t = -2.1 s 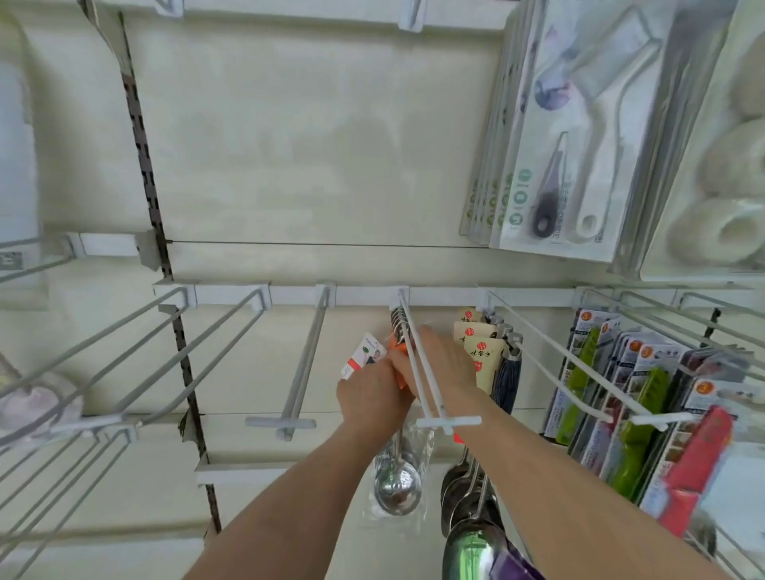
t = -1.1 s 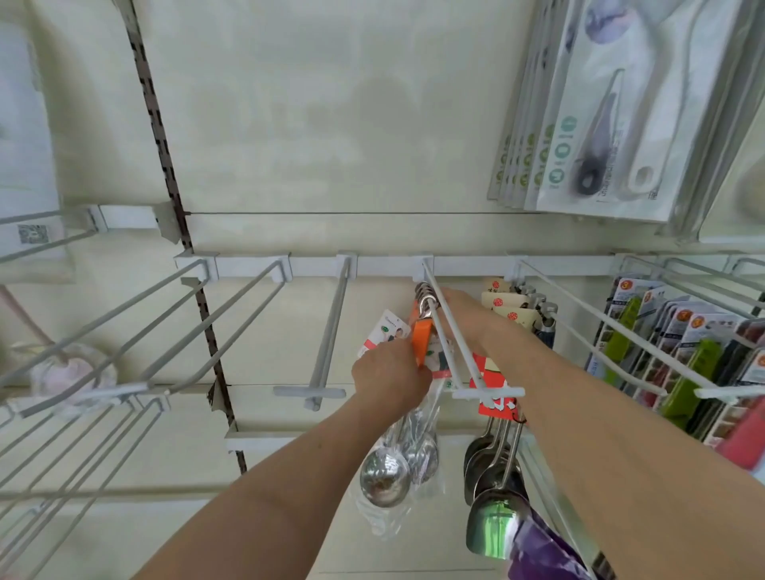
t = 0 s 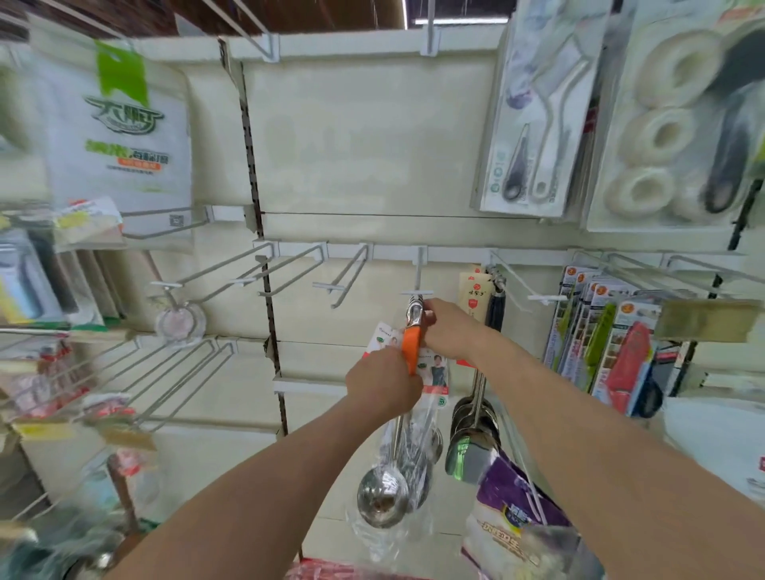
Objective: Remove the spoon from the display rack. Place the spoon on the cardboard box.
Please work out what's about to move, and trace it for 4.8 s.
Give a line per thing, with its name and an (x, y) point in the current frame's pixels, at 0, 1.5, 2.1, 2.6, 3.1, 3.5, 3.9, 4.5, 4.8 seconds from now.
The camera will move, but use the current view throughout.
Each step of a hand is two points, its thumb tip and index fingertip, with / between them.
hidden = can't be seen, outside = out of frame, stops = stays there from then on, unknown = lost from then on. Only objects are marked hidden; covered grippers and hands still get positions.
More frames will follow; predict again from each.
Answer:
orange-handled steel ladle in plastic wrap: (399, 416) (345, 431) (186, 536) outside outside outside outside outside outside
orange-handled steel ladle in plastic wrap: (416, 404) (414, 438) (301, 553) outside outside outside outside outside outside
left hand: (408, 369)/(400, 371) (356, 387)/(347, 384) (191, 482)/(190, 470) outside outside outside outside outside outside
right hand: (415, 335)/(410, 326) (423, 342)/(437, 345) (289, 460)/(292, 463) (51, 526)/(51, 533) outside outside outside outside outside

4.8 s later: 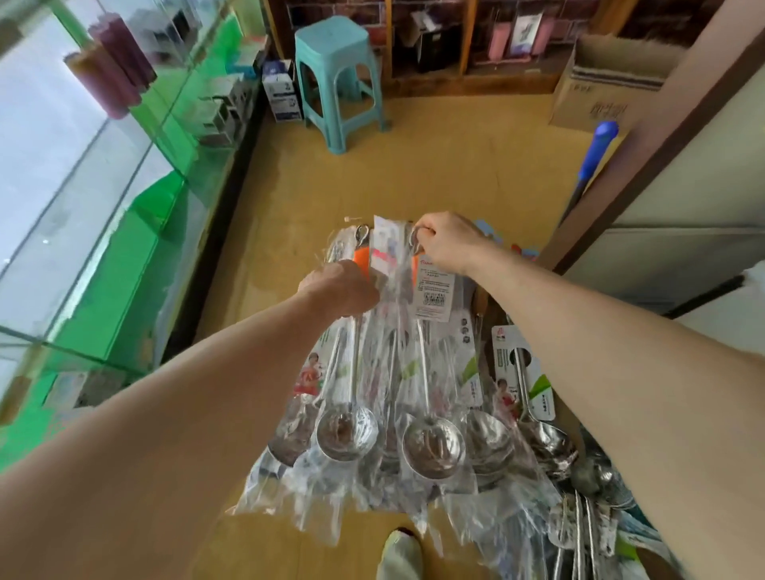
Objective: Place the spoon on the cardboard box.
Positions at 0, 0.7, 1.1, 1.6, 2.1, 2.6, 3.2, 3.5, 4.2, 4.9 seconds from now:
left hand: (369, 279)/(351, 296) (374, 294)/(350, 298) (389, 337)/(386, 321) outside unknown
right hand: (423, 225)/(414, 238) (429, 252)/(424, 242) (472, 343)/(473, 361) outside unknown

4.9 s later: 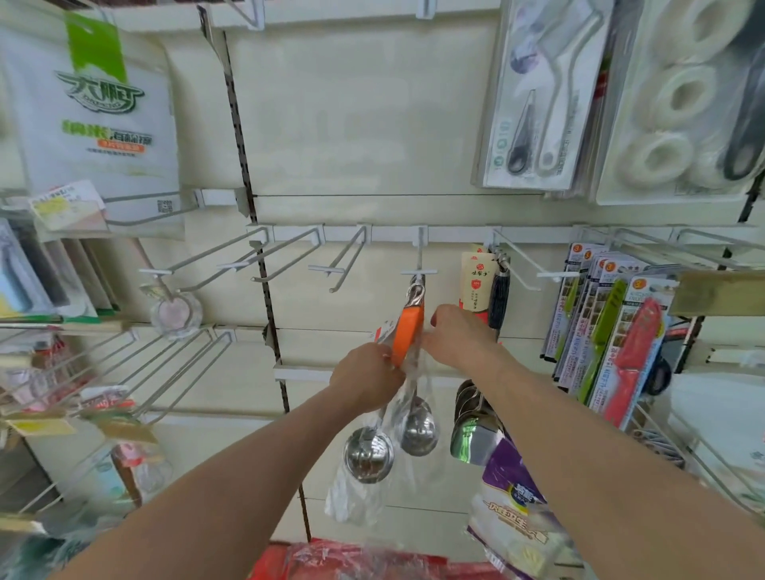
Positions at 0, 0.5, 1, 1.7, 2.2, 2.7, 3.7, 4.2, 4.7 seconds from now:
orange-handled steel ladle in plastic wrap: (390, 385) (345, 399) (328, 408) (144, 460) outside outside outside outside outside
orange-handled steel ladle in plastic wrap: (417, 368) (407, 364) (425, 373) (285, 435) outside outside outside outside outside
left hand: (400, 367)/(396, 378) (353, 378)/(349, 387) (333, 388)/(331, 395) (180, 424)/(175, 430) outside outside outside outside outside
right hand: (412, 323)/(434, 333) (402, 320)/(421, 323) (415, 331)/(427, 337) (257, 374)/(277, 378) outside outside outside outside outside

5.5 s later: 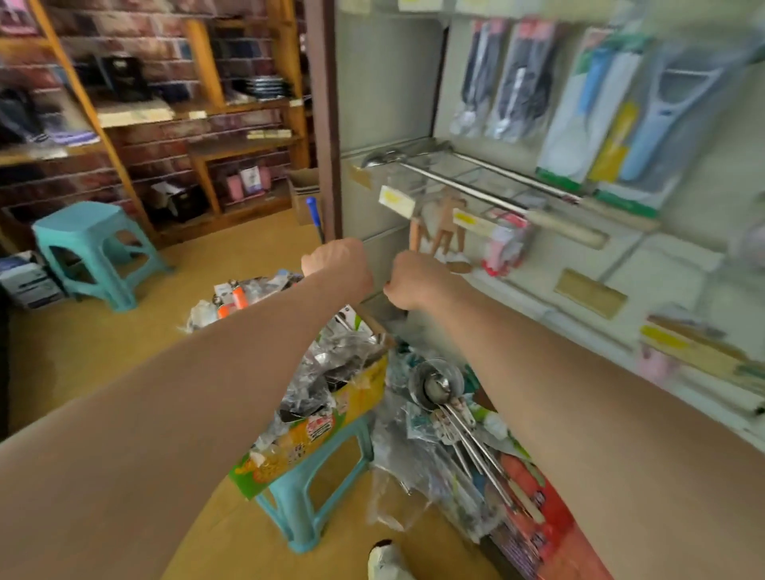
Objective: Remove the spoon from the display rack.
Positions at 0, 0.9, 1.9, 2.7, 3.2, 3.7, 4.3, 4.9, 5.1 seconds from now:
orange-handled steel ladle: outside outside outside outside hidden outside (482, 479) (262, 358) (264, 329)
left hand: (357, 273)/(351, 267) outside outside outside unknown
right hand: (393, 282)/(398, 282) outside unknown

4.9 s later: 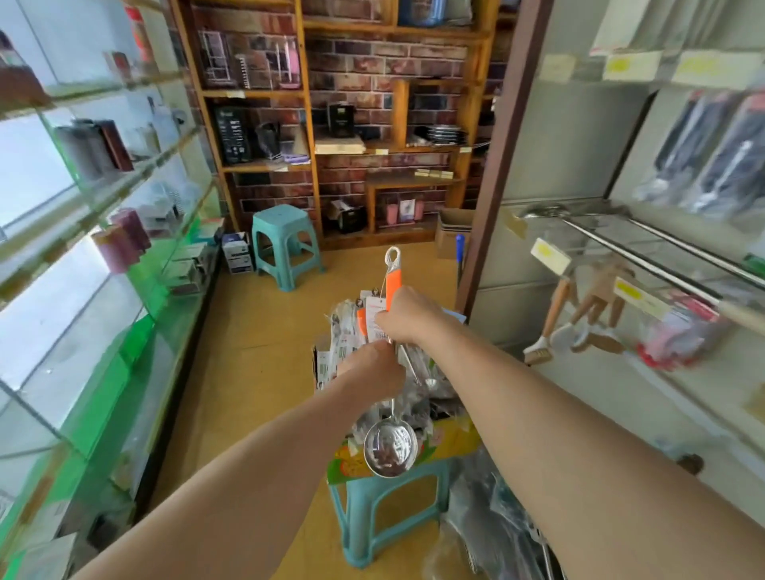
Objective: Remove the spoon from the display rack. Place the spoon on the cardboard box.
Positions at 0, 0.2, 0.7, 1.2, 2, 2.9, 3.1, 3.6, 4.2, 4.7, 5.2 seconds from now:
orange-handled steel ladle: (392, 361) (397, 337) (395, 339) (401, 341) (402, 347) stops
left hand: (393, 363)/(387, 368) (395, 339)/(388, 344) (391, 336)/(387, 344) (402, 340)/(390, 346) (436, 350)/(423, 330) outside unknown
right hand: (388, 314)/(398, 317) (388, 297)/(394, 299) (390, 312)/(389, 312) (393, 317)/(395, 318) (478, 325)/(489, 320) outside unknown

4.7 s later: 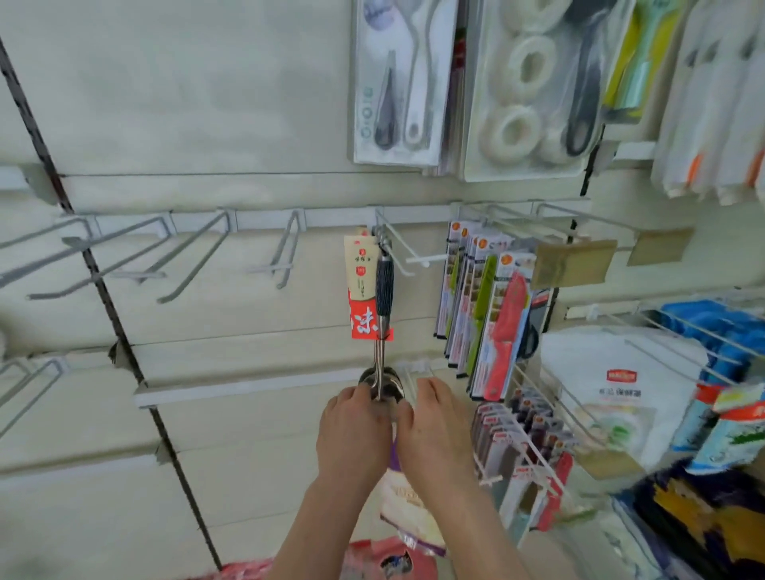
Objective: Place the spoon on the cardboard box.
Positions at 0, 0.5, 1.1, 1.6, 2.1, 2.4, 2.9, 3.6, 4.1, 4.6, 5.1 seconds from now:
black-handled steel spatula: (381, 349) (381, 349) (391, 360) (384, 376) (384, 380) (377, 384) (373, 427) outside outside hidden hidden
black-handled steel spatula: hidden hidden hidden (399, 336) (394, 342) (388, 353) (389, 400) (297, 506) outside outside hidden
left hand: (382, 394)/(375, 383) (386, 327)/(377, 325) (386, 326)/(388, 332) (394, 344)/(386, 350) (392, 326)/(377, 329) (387, 334)/(377, 337) (390, 362)/(382, 370) (223, 503)/(194, 521) outside unknown
right hand: (409, 396)/(411, 385) (398, 315)/(396, 295) (397, 305)/(385, 294) (379, 286)/(380, 288) (382, 288)/(384, 295) (387, 295)/(384, 300) (395, 323)/(390, 325) (275, 390)/(306, 410) outside unknown

